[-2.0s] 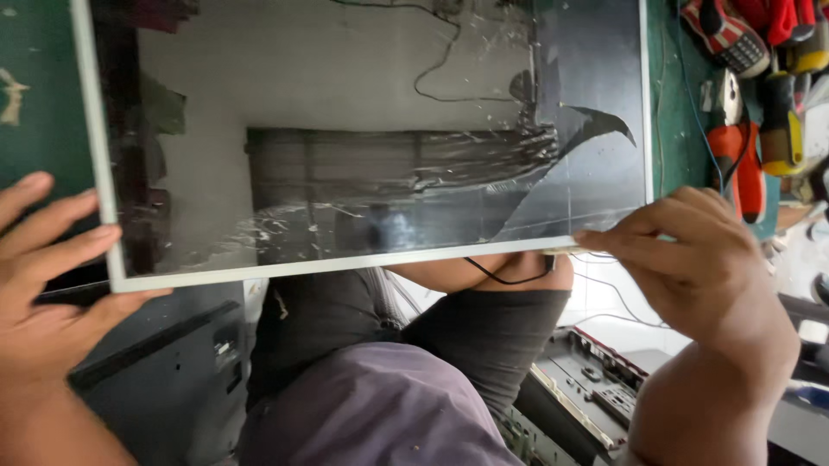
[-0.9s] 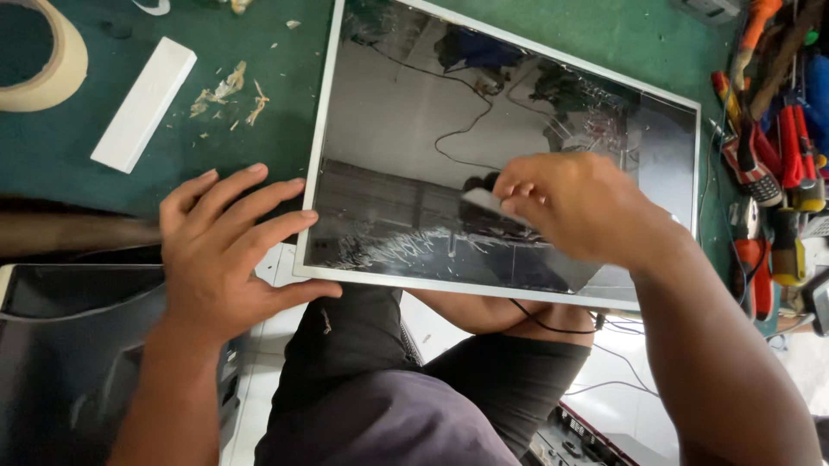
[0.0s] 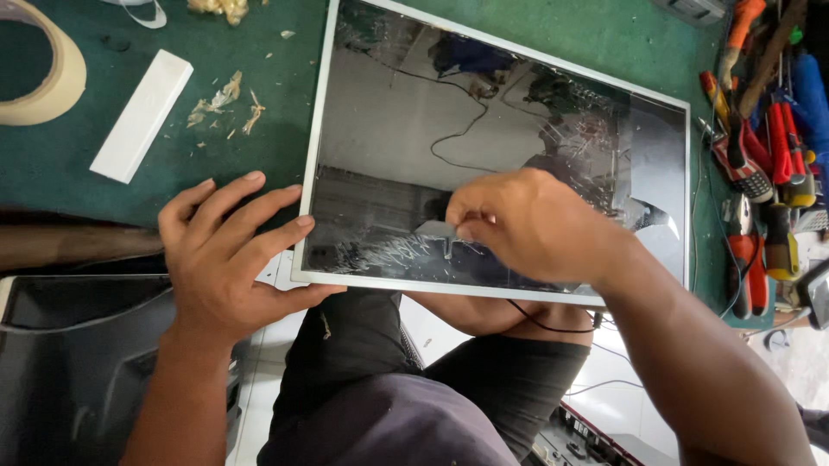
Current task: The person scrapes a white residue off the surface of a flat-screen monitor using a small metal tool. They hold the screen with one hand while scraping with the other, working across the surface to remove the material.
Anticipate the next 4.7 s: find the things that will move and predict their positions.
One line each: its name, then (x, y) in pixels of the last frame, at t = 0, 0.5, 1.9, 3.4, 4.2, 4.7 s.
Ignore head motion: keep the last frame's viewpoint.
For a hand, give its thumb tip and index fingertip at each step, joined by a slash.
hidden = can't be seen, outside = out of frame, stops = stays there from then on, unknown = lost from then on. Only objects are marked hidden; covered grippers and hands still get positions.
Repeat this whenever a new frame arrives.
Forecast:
white-framed flat-screen monitor panel: (503, 168) (502, 170) (484, 165) (473, 170) (481, 166) (486, 161)
small metal scraper blade: (448, 232) (491, 189) (447, 227) (447, 200) (454, 234) (460, 231)
left hand: (348, 284)/(308, 228) (343, 285)/(308, 226) (358, 286)/(302, 215) stops
right hand: (468, 226)/(467, 235) (499, 180)/(491, 156) (463, 222)/(460, 229) (456, 211)/(436, 184) (476, 242)/(448, 214) (483, 244)/(456, 212)

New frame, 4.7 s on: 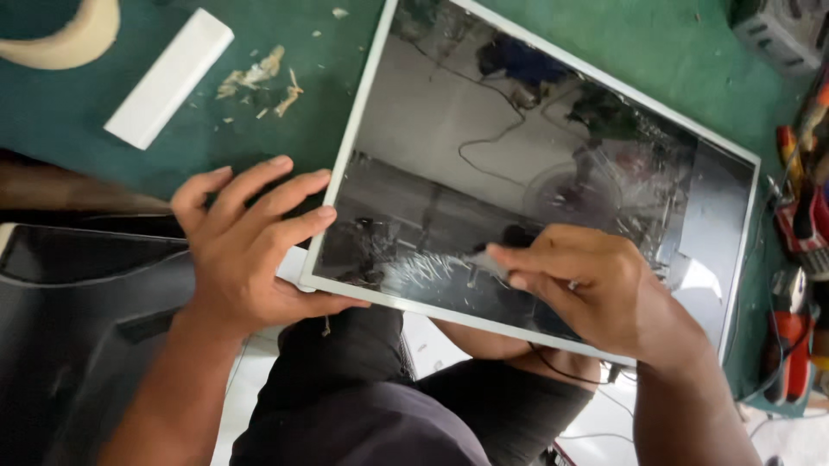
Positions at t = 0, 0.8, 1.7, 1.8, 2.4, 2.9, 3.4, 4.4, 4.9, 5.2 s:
white-framed flat-screen monitor panel: (539, 194) (540, 202) (534, 205) (534, 203) (543, 207) (549, 212) stops
small metal scraper blade: (494, 265) (487, 251) (475, 265) (483, 275) (488, 264) (477, 275) (482, 282) (494, 296) (493, 293) (463, 273)
right hand: (516, 283)/(493, 245) (507, 272)/(482, 232) (499, 273)/(463, 245) (511, 289)/(476, 257) (506, 277)/(479, 244) (503, 288)/(470, 259) (508, 293)/(471, 268) (523, 309)/(483, 280) (521, 297)/(480, 275) (485, 281)/(444, 255)

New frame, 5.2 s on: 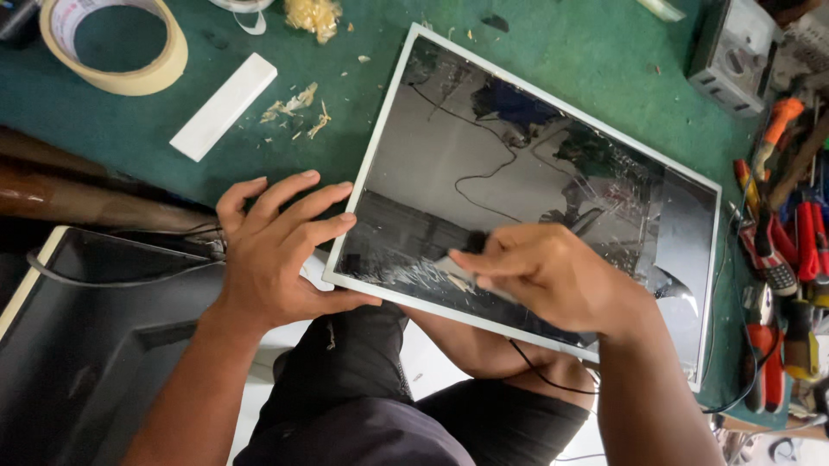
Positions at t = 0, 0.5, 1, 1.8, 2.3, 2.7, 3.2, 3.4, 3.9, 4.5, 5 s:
white-framed flat-screen monitor panel: (534, 219) (530, 220) (527, 220) (525, 217) (526, 221) (525, 220) (523, 218) (523, 221) (518, 220) (513, 222) (510, 219)
small metal scraper blade: (464, 273) (464, 277) (467, 283) (451, 259) (450, 268) (444, 260) (448, 277) (469, 289) (459, 266) (432, 266) (452, 293)
right hand: (482, 280)/(448, 257) (481, 289)/(446, 264) (484, 296)/(451, 271) (471, 272)/(441, 245) (471, 280)/(436, 259) (466, 267)/(435, 246) (474, 287)/(437, 264) (494, 302)/(460, 274) (482, 281)/(450, 250) (462, 270)/(423, 250) (482, 297)/(438, 282)

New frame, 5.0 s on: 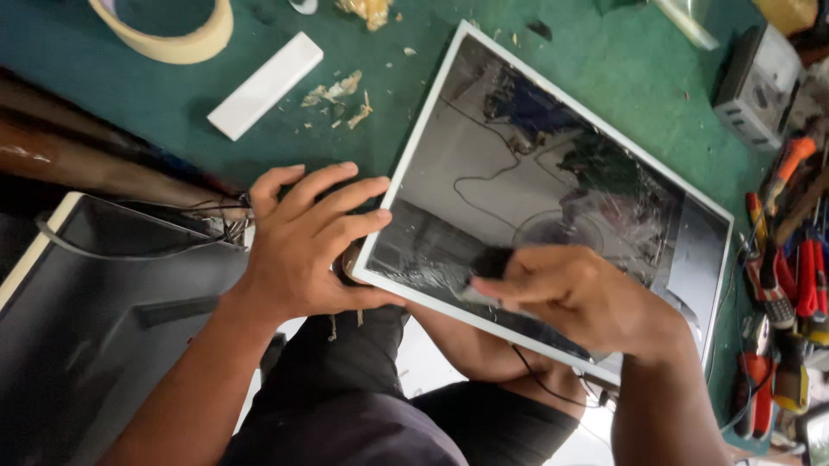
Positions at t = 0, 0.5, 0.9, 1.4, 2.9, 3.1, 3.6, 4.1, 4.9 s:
small metal scraper blade: (482, 296) (492, 300) (484, 298) (480, 276) (466, 291) (463, 261) (443, 266) (452, 286) (450, 286)
left hand: (411, 302)/(383, 217) (413, 297)/(385, 217) (411, 297)/(385, 218) (403, 291)/(384, 217) (402, 292)/(380, 219) (403, 293)/(383, 218) (402, 288)/(381, 217) (404, 294)/(383, 219) (404, 295)/(381, 221)
right hand: (510, 302)/(470, 284) (521, 297)/(483, 286) (515, 301)/(473, 284) (503, 288)/(473, 259) (494, 295)/(450, 277) (485, 276)/(454, 245) (475, 268)/(435, 251) (482, 287)/(435, 271) (478, 291)/(432, 271)

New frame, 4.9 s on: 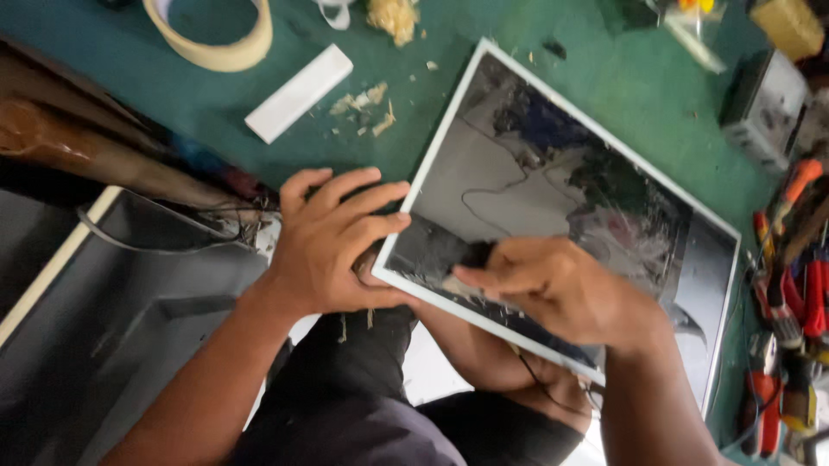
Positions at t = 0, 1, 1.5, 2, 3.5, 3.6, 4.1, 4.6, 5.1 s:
white-framed flat-screen monitor panel: (570, 243) (568, 246) (568, 247) (567, 245) (575, 248) (574, 245) (574, 247) (617, 264) (654, 298)
small metal scraper blade: (465, 286) (473, 275) (452, 271) (452, 280) (462, 280) (442, 266) (472, 270) (575, 356) outside
left hand: (422, 293)/(402, 223) (420, 288)/(403, 224) (421, 292)/(402, 224) (422, 290)/(404, 223) (420, 287)/(402, 225) (421, 289)/(404, 225) (425, 297)/(405, 224) (447, 344)/(445, 258) (482, 322)/(477, 320)
right hand: (492, 292)/(449, 271) (499, 281)/(464, 259) (480, 274)/(439, 258) (480, 284)/(437, 273) (492, 273)/(446, 270) (475, 262)/(434, 251) (505, 274)/(464, 255) (585, 379)/(600, 345) outside

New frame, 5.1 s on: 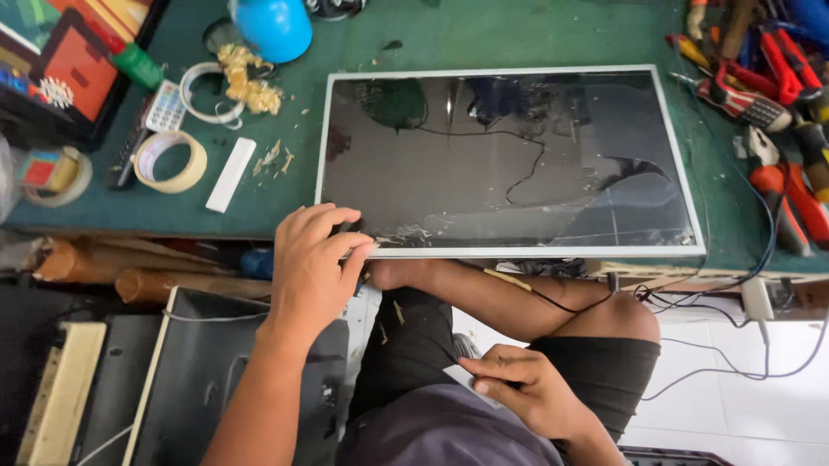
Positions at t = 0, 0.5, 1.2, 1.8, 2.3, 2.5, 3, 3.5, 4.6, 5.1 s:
white-framed flat-screen monitor panel: (503, 160) (518, 180) (480, 151) (460, 149) (440, 149) (440, 149) (474, 163) (476, 164) (474, 168) (472, 171)
small metal scraper blade: (469, 381) (485, 376) (470, 348) (474, 305) (487, 235) (425, 204) (371, 204) (366, 219) (373, 226) (372, 223)
left hand: (366, 242)/(368, 245) (373, 244)/(369, 258) (371, 232)/(367, 230) (359, 246)/(332, 195) (364, 321)/(344, 318) (338, 163)/(310, 167) (395, 157)/(407, 93) (404, 145)/(396, 98) (403, 142)/(397, 90) (401, 142)/(394, 90)
right hand: (477, 387)/(460, 360) (495, 386)/(484, 357) (476, 349)/(472, 346) (478, 303)/(475, 309) (483, 243)/(479, 237) (431, 213)/(422, 190) (386, 204)/(367, 195) (382, 217)/(363, 211) (395, 222)/(364, 214) (390, 222)/(368, 216)

